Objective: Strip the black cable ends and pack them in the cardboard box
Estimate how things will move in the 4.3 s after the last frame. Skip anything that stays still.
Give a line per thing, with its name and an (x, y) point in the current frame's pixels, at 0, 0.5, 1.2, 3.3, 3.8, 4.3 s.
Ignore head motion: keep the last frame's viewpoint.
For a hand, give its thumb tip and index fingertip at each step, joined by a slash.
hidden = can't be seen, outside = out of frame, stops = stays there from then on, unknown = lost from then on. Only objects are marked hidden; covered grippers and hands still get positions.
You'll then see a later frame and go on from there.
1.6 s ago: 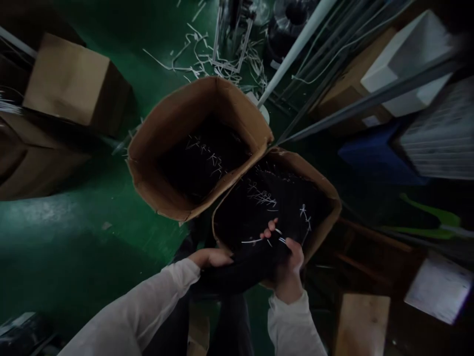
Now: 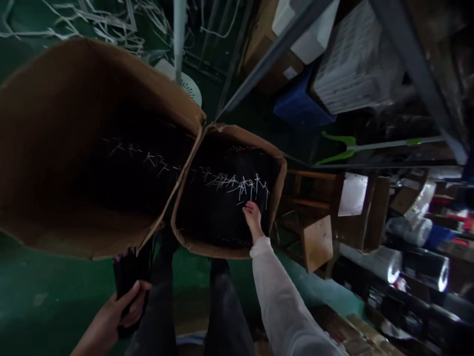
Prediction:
untied bunch of black cables: (130, 282) (201, 278) (193, 277) hidden (56, 302) (93, 290)
thick black cable bundles with white ties: (250, 193) (253, 193) (248, 194) (164, 305) (129, 235) (151, 174)
left hand: (141, 280)/(149, 287) (212, 276)/(215, 285) (204, 274)/(206, 277) unknown
right hand: (242, 207)/(245, 202) (247, 183)/(258, 176) (241, 186)/(251, 177) (183, 257)/(169, 251) (150, 170)/(138, 169) (147, 174)/(160, 171)

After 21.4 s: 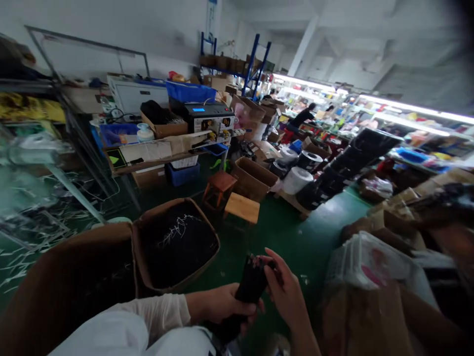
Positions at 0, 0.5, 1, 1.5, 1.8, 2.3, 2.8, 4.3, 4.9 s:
untied bunch of black cables: (248, 292) (265, 188) (245, 147) (211, 137) (210, 132) (225, 136) (222, 138) (235, 175) (225, 186)
left hand: (256, 313)/(260, 310) (276, 178)/(273, 181) (252, 136)/(252, 140) (224, 116)/(223, 117) (227, 121)/(227, 122) (235, 133)/(236, 134) (233, 138)/(231, 139) (239, 174)/(236, 174) (226, 180)/(225, 184)
right hand: (264, 268)/(263, 252) (269, 203)/(262, 191) (240, 167)/(239, 161) (223, 164)/(222, 165) (223, 166)/(222, 168) (224, 174)/(223, 175) (225, 175)/(223, 177) unknown

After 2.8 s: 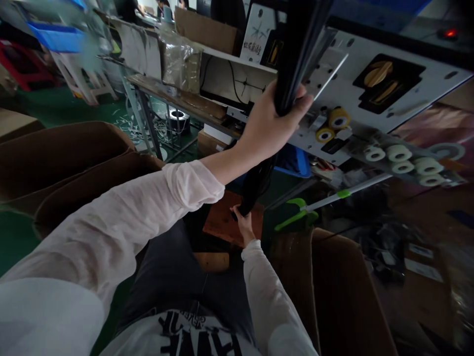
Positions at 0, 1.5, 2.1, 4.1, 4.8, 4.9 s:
untied bunch of black cables: (283, 104) (230, 230) (153, 211) (170, 207) (178, 215) (179, 213)
few loose black cables: hidden (220, 95) (220, 95) (319, 229) (232, 233) (230, 232)
left hand: (296, 89)/(286, 94) (238, 239)/(235, 229) (171, 205)/(175, 209) (185, 208)/(187, 208) (193, 217)/(194, 218) (195, 216)/(195, 217)

